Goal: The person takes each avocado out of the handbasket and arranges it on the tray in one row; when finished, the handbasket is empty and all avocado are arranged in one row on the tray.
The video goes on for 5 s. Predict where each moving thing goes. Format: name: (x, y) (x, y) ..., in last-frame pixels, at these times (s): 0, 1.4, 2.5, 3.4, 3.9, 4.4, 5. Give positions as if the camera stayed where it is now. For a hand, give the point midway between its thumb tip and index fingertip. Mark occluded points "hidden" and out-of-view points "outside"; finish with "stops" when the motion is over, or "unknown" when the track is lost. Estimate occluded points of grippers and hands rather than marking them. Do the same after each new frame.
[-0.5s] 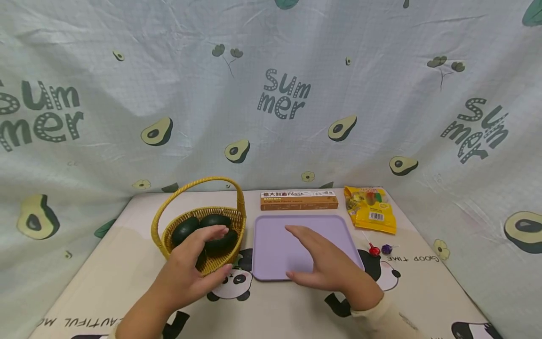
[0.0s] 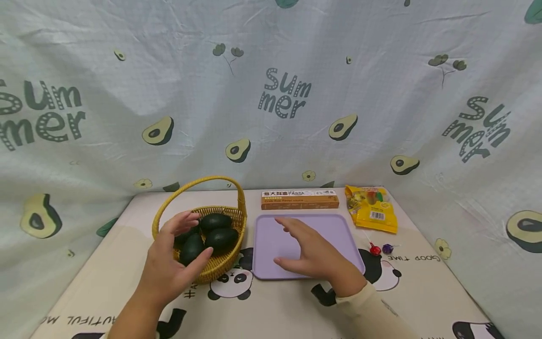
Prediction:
left hand: (198, 232) (153, 221) (155, 230) stops
right hand: (271, 239) (237, 220) (212, 214) (206, 229) (205, 234) (206, 241) (209, 246)

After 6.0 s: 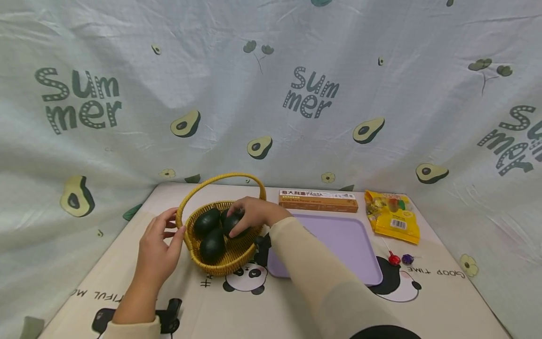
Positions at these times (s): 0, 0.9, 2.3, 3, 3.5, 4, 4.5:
dark green avocado: (236, 224) (244, 209) (260, 216) (274, 221) (278, 227) (280, 233) (279, 238)
right hand: (226, 226) (233, 210) (248, 216) (261, 220) (267, 225) (269, 230) (269, 236)

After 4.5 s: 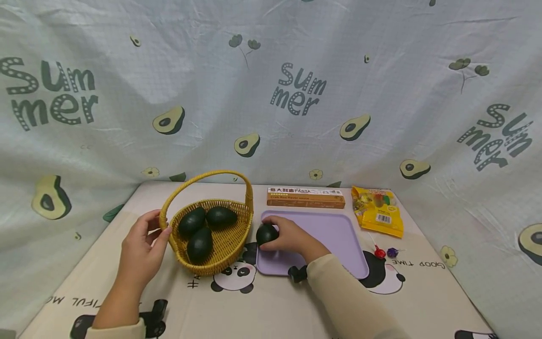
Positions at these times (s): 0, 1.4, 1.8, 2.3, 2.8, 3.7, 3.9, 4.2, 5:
right hand: (258, 234) (254, 224) (249, 217) (238, 211) (229, 207) (219, 208) (217, 208) (215, 209) (209, 211)

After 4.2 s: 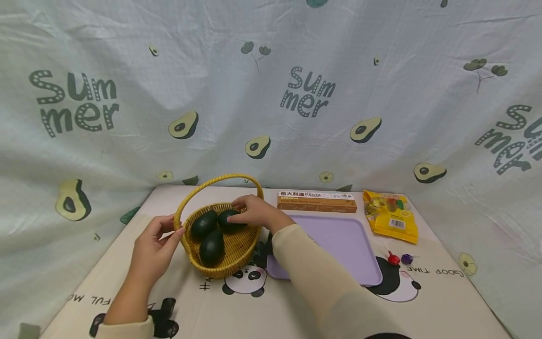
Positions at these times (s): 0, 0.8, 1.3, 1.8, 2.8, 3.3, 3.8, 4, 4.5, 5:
dark green avocado: (231, 221) (231, 220) (226, 222) (229, 223) (230, 219) (230, 218) (230, 213) (233, 211) (243, 210) (256, 210)
right hand: (226, 212) (220, 214) (217, 219) (220, 224) (220, 220) (220, 223) (221, 216) (221, 215) (231, 214) (243, 213)

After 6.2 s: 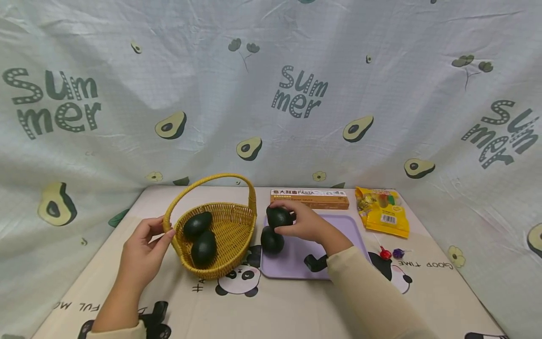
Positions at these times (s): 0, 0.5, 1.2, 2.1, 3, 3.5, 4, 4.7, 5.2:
dark green avocado: (280, 218) (290, 224) (295, 232) (295, 240) stops
right hand: (269, 219) (278, 224) (283, 232) (284, 240) (287, 233) (282, 229) (271, 226) (248, 228) (224, 232)

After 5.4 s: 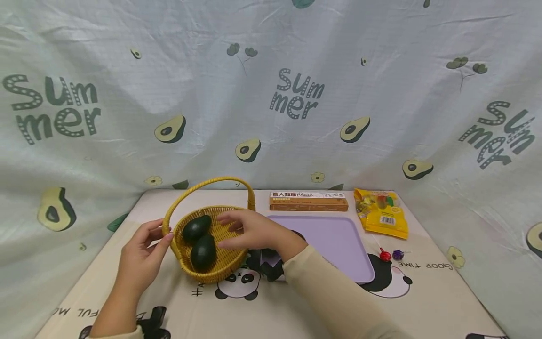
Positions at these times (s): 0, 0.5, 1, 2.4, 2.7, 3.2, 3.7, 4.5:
dark green avocado: (203, 253) (203, 253) (203, 253) (204, 256) (209, 251) (218, 245) (217, 230) (229, 218)
right hand: (213, 232) (206, 231) (202, 232) (198, 243) (201, 243) (204, 239) (200, 223) (220, 221)

